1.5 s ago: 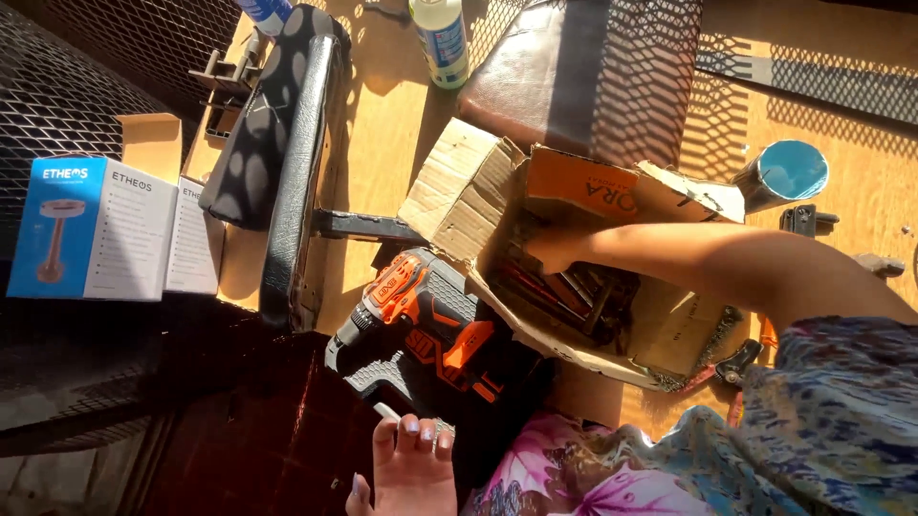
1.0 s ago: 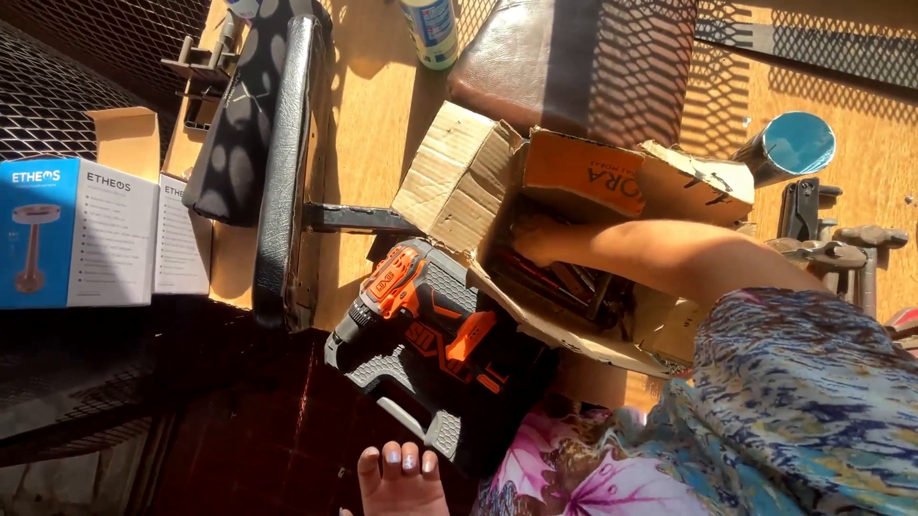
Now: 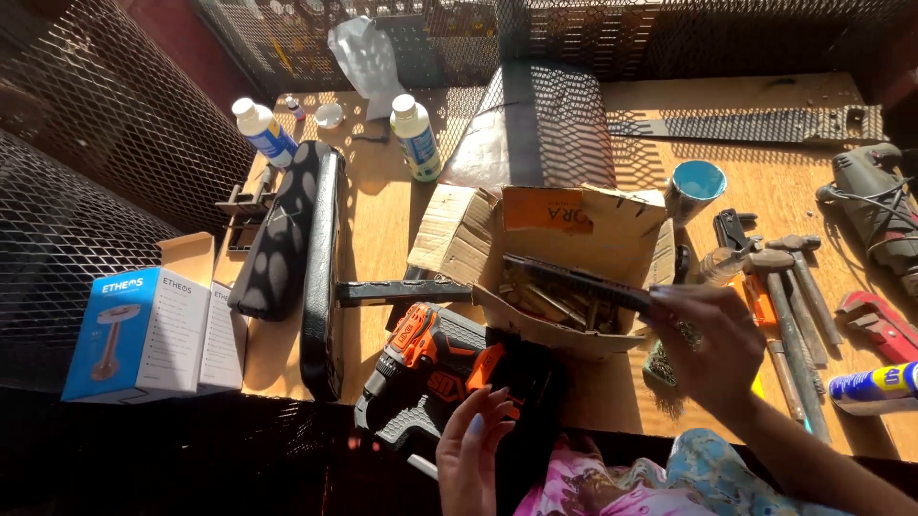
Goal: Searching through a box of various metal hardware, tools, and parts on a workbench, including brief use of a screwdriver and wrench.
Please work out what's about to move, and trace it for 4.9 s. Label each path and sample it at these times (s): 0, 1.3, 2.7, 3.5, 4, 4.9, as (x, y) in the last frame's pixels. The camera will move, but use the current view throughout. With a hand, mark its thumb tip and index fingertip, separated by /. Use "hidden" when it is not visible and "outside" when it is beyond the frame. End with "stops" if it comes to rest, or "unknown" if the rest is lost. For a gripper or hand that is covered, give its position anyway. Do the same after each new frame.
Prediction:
red utility knife: (581, 282) (833, 468) (878, 485) (782, 409) (790, 408) (790, 408)
left hand: (480, 418)/(487, 390) outside/(875, 480) (781, 470)/(762, 440) (625, 370)/(599, 339) (590, 362)/(580, 342) (580, 374)/(556, 355)
right hand: (643, 315)/(655, 300) (845, 488)/outside (897, 504)/(875, 513) (792, 427)/(804, 427) (595, 263)/(592, 252) (536, 329)/(542, 335)

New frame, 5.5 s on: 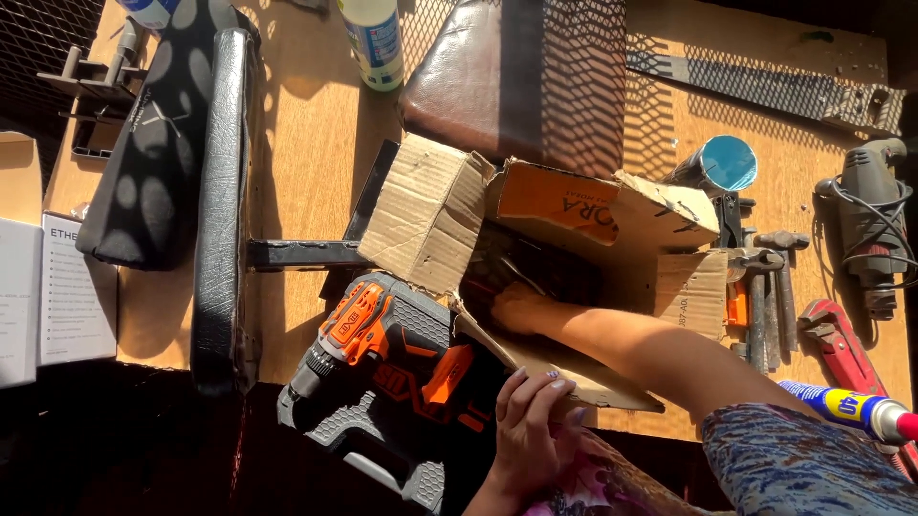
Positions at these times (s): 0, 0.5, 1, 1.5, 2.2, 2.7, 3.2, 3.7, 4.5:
flat dark metal bar: hidden (550, 278) (825, 373) (808, 454) (905, 501) (830, 310) (792, 285) (797, 311) (797, 311)
left hand: (579, 406)/(562, 385) (601, 399)/(587, 359) (720, 400)/(713, 335) (760, 490)/(761, 459) outside/(816, 508) outside/(681, 500) (591, 450)/(581, 434) (584, 389)/(573, 370) (588, 390)/(581, 377)
right hand: (499, 319)/(513, 321) (558, 273)/(582, 282) (897, 349)/(840, 375) (855, 459)/(820, 482) (858, 512)/(858, 485) (796, 318)/(793, 326) (781, 299)/(803, 297) (841, 220)/(855, 213) (518, 271)/(523, 275)

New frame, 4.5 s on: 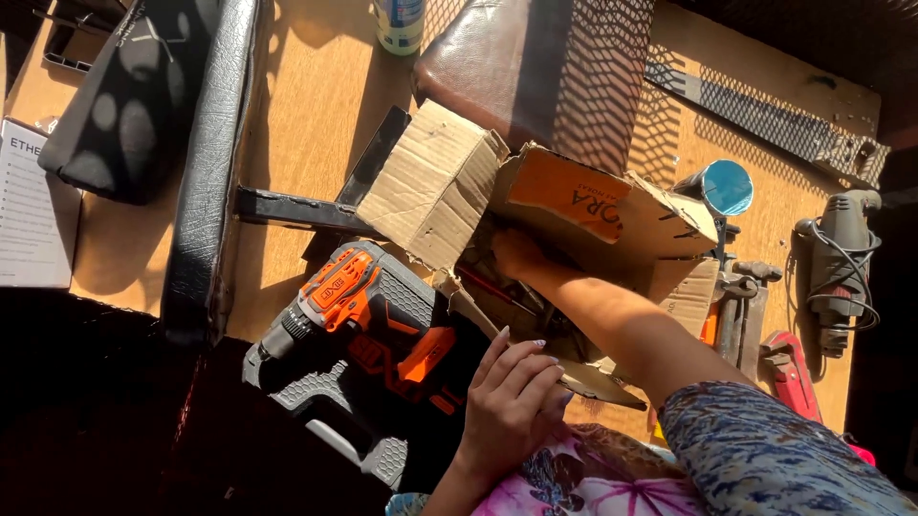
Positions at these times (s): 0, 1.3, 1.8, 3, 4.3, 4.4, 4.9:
steel tube tool with flattened end: hidden (516, 283) (810, 274) (755, 298) (774, 313) stops
bright red-handled screwdriver: (488, 287) (488, 287) (488, 287) (488, 287) hidden hidden (818, 258)
left hand: (565, 387)/(559, 373) (581, 391)/(574, 367) (581, 385)/(575, 374) (571, 405)/(562, 375) (556, 380)/(551, 349) (556, 377)/(552, 347) (569, 352)/(563, 336)
right hand: (501, 260)/(506, 265) (500, 292)/(517, 290) (749, 284)/(745, 265) (754, 280)/(762, 302) (474, 284)/(472, 284) (478, 290)/(478, 285) (810, 289)/(813, 256)

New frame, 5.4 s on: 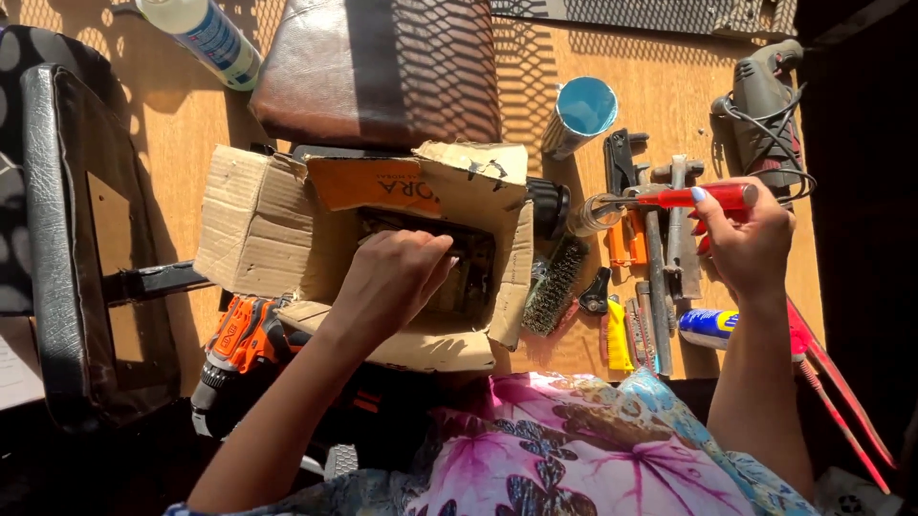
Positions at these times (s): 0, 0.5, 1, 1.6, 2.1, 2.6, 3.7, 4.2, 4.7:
bright red-handled screwdriver: (681, 198) (618, 202) stops
screwdriver with translucent yellowish handle: hidden hidden hidden hidden (448, 294) (723, 228) (639, 217) (573, 229) (573, 229)
left hand: (448, 261)/(441, 255) (457, 245)/(458, 235) (466, 271)/(455, 272) (495, 289)/(487, 292) (444, 310)/(439, 312) (671, 254)/(671, 230) (364, 302)/(319, 224) (306, 353)/(245, 314) (243, 426)/(173, 408)
right hand: (701, 190)/(707, 195) (620, 194)/(634, 194) (630, 200)/(654, 179) (681, 216)/(701, 200) (662, 248)/(665, 230) (749, 242)/(752, 207) (644, 218)/(660, 204) (465, 266)/(461, 247) (464, 249)/(463, 258)

